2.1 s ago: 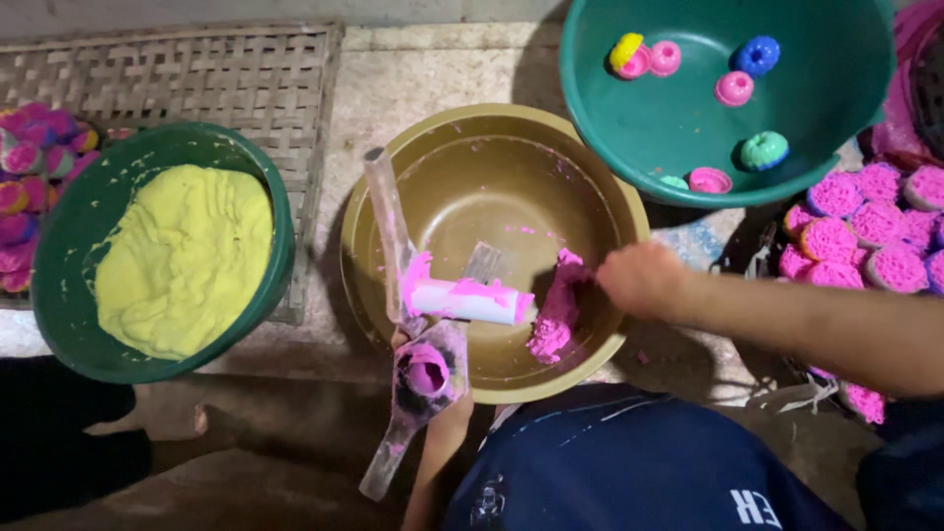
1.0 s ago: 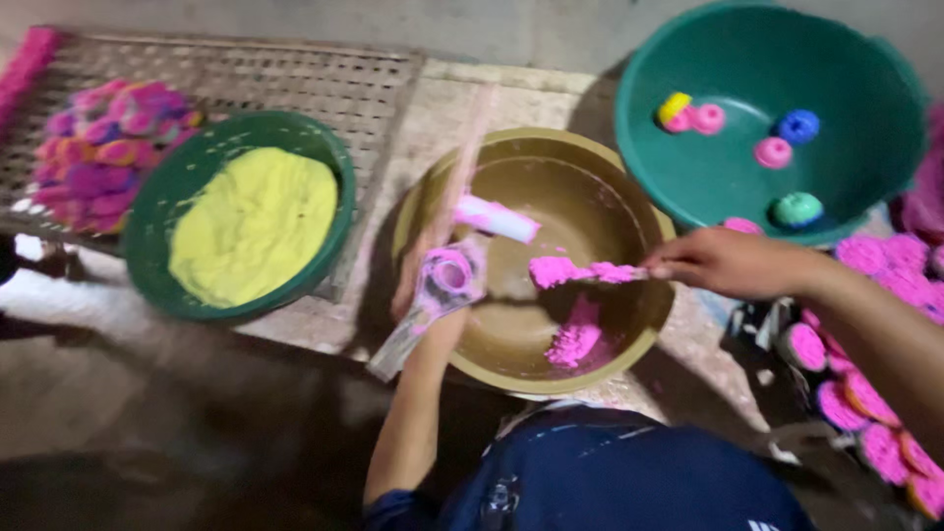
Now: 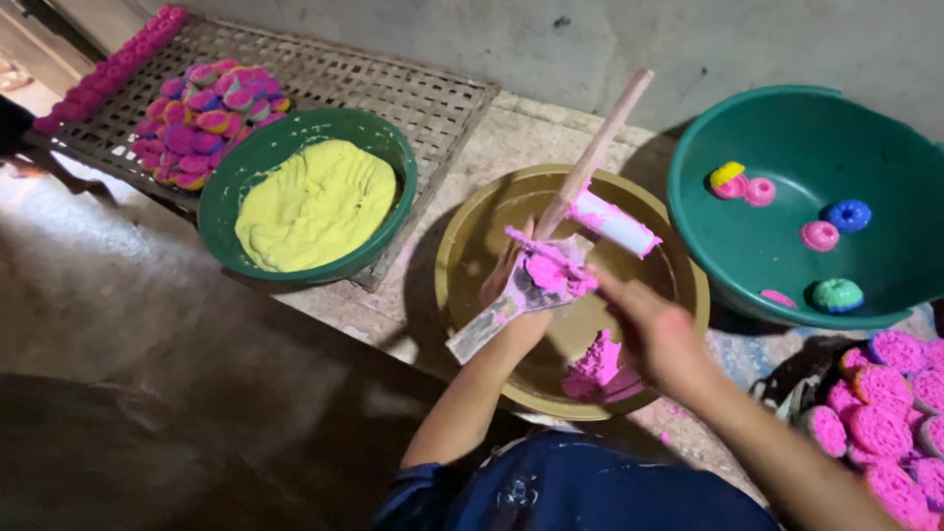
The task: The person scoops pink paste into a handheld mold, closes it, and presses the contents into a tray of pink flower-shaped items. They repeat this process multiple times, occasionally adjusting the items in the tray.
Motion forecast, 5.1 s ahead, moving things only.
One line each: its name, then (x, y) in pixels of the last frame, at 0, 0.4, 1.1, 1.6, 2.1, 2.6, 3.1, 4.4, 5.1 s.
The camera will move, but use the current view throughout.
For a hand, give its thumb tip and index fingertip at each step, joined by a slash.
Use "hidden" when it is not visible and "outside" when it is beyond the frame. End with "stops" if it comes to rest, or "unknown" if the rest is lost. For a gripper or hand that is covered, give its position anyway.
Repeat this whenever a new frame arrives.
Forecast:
wooden hand press with brass nozzle: (546, 265) (542, 251) (555, 292) (533, 282) (587, 285) (661, 369) (902, 461) outside outside
thin spatula stick: (558, 258) (586, 266) (592, 307) (580, 303) (838, 300) stops
left hand: (570, 277)/(559, 236) (557, 279)/(528, 215) (562, 310)/(567, 267) (542, 295)/(530, 244) (567, 335)/(578, 333) (650, 409)/(647, 369) (892, 510)/(893, 467) outside outside
right hand: (627, 333)/(591, 274) (616, 311)/(613, 277) (632, 323)/(608, 291) (639, 335)/(622, 302) (671, 285)/(671, 216) (759, 413)/(793, 357) outside outside outside

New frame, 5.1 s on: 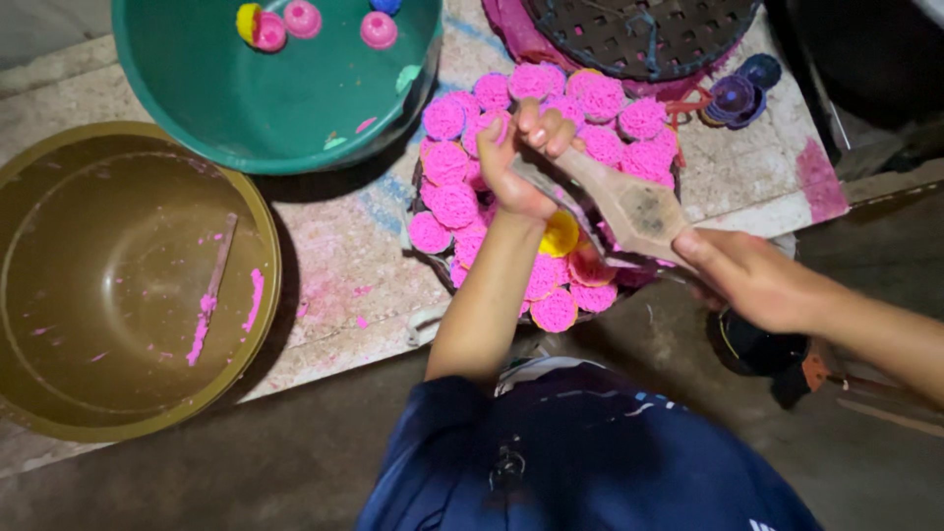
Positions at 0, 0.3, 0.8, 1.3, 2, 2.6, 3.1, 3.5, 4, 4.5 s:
wooden hand press with brass nozzle: (631, 214) (648, 213) (650, 208) (698, 181) (774, 246) (786, 253) (784, 253) (773, 248) (603, 220) (581, 208)
left hand: (495, 121)/(520, 132) (511, 121)/(536, 133) (524, 110)/(562, 113) (546, 267)/(561, 229) (557, 289)/(552, 283) (560, 256)/(554, 248) (536, 238)/(537, 230) (535, 234)/(536, 232) (479, 119)/(518, 139) (467, 135)/(485, 159)
right hand: (682, 236)/(684, 274) (695, 236)/(719, 284) (710, 229)/(716, 275) (754, 236)/(708, 248) (808, 324)/(711, 282) (814, 331)/(732, 285) (809, 334)/(727, 278) (810, 334)/(719, 278) (663, 222)/(653, 278) (625, 225)/(631, 241)

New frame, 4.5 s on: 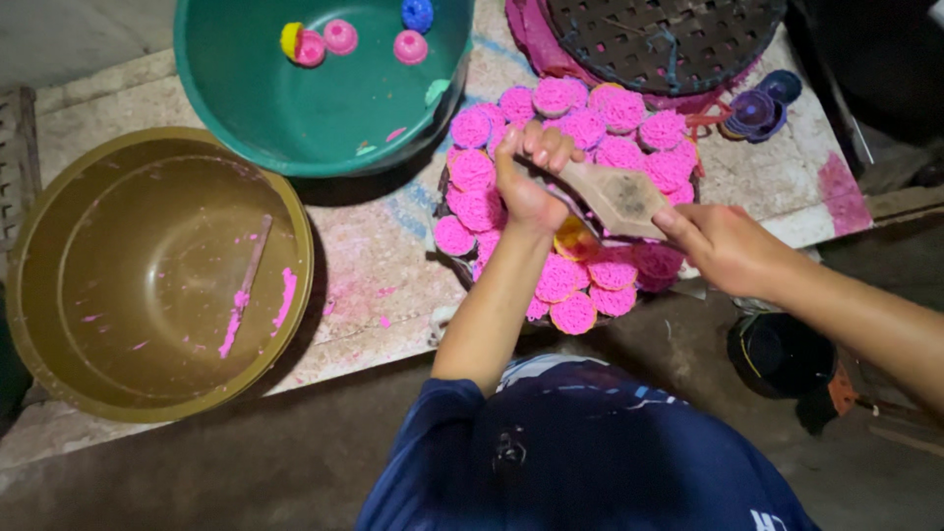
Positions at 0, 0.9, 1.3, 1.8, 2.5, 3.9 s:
wooden hand press with brass nozzle: (619, 199) (612, 196) (622, 179) (681, 129) outside (7, 481)
thin spatula stick: (245, 286) (245, 286) (245, 286) (245, 286) (245, 286) (325, 250)
left hand: (511, 129)/(527, 152) (516, 111)/(525, 140) (536, 135)/(563, 138) (569, 237)/(548, 166) outside (3, 455)/outside
right hand: (663, 215)/(668, 235) (657, 202)/(666, 235) (671, 195)/(687, 227) (729, 160)/(724, 193) outside/(500, 491) (221, 273)/(222, 269)

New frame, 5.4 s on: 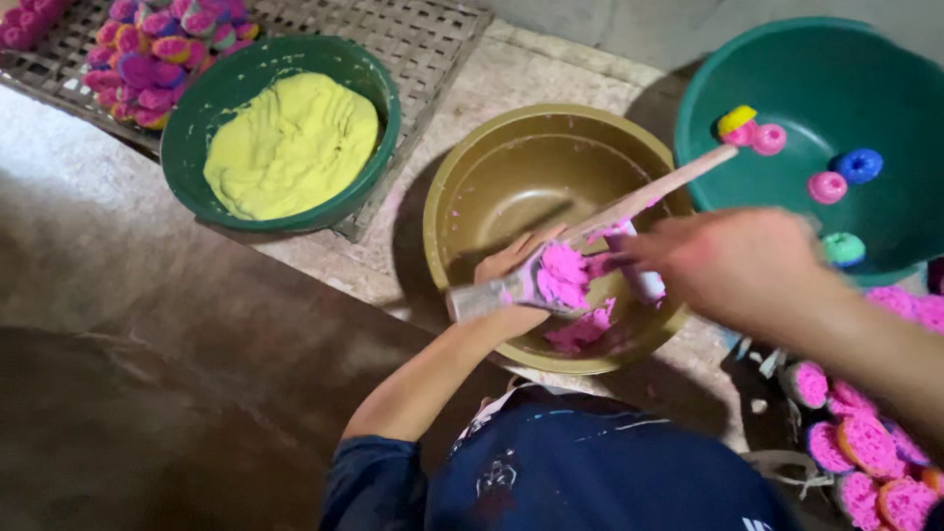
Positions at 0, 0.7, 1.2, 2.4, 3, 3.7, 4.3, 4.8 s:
wooden hand press with brass nozzle: (561, 271) (546, 270) (550, 254) (489, 213) (464, 170) (901, 443) outside outside
thin spatula stick: (602, 263) (572, 284) (569, 271) (551, 271) (557, 277) (554, 236) stops
left hand: (576, 302)/(564, 238) (551, 282)/(554, 237) (556, 284)/(550, 219) (508, 215)/(497, 183) (496, 196)/(441, 156) (809, 478)/(823, 428) outside outside
right hand: (672, 278)/(624, 252) (610, 293)/(591, 271) (597, 274)/(593, 259) (567, 300)/(552, 264) (599, 323)/(580, 277) outside outside outside

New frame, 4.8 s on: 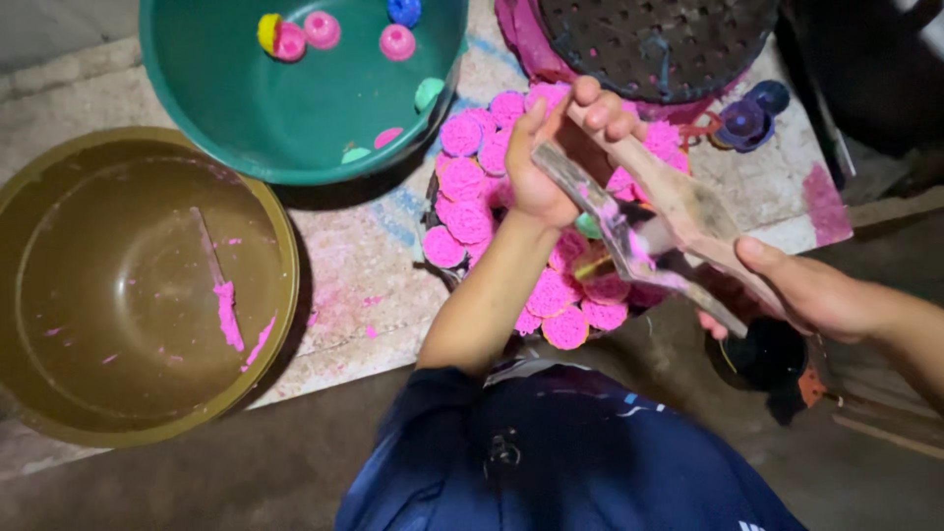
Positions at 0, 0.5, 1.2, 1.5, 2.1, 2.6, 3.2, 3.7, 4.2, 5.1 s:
wooden hand press with brass nozzle: (664, 229) (652, 211) (705, 190) (663, 214) (655, 180) (657, 174) (648, 167) (661, 169) (611, 194) (564, 206)
left hand: (531, 107)/(582, 108) (531, 94)/(562, 106) (556, 261)/(581, 214) (527, 86)/(610, 62) (546, 82)/(562, 104) (550, 77)/(565, 97) (553, 59)/(565, 79) (583, 124)/(617, 138) (507, 142)/(526, 119) (471, 108)/(478, 140)
right hand: (735, 242)/(676, 265) (707, 238)/(681, 286) (771, 240)/(702, 265) (736, 234)/(685, 282) (705, 204)/(714, 255) (702, 197)/(718, 251) (706, 182)/(705, 239) (708, 200)/(699, 246) (671, 212)/(646, 256) (617, 208)/(630, 249)

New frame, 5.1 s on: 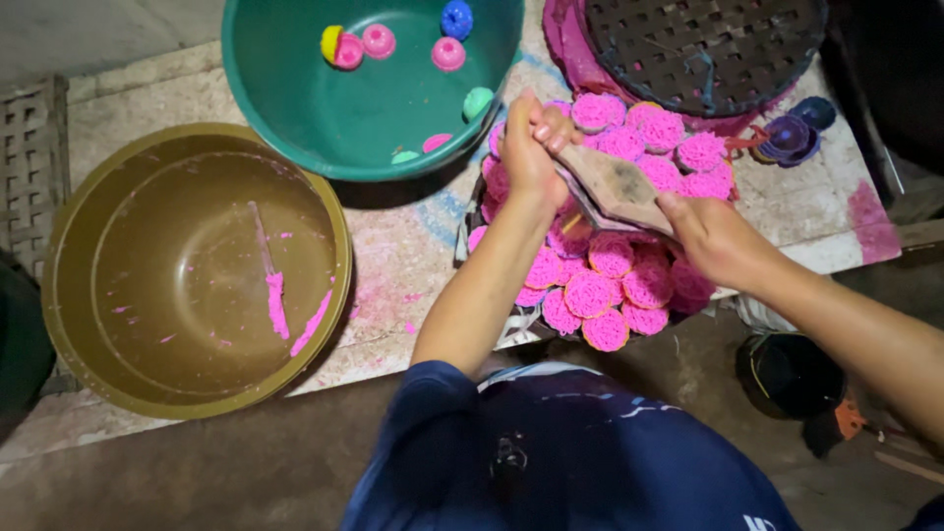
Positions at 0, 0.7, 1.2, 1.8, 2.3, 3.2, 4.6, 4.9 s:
wooden hand press with brass nozzle: (617, 189) (638, 145) (870, 153) (773, 228) hidden hidden (709, 281) (709, 281)
bunch of yellow and pink mold cups: (351, 46) (351, 46) (351, 46) (351, 46) (351, 46) (295, 69) (428, 140) (407, 227)
stack of green, blue and pink mold cups: (478, 103) (478, 103) (478, 103) (478, 103) (478, 103) hidden (546, 145) (555, 159)
left hand: (528, 93)/(533, 124) (557, 188)/(555, 161) (524, 250)/(544, 211) (520, 256)/(516, 226) (457, 295)/(442, 267) (282, 84)/(277, 47) (412, 125)/(426, 101) (389, 222)/(407, 188)
right hand: (671, 191)/(681, 234) (691, 167)/(685, 200) (880, 235)/(810, 225) (760, 256)/(796, 263) (805, 195)/(817, 205) (445, 152)/(431, 115) (556, 134)/(549, 124) (562, 147)/(570, 142)

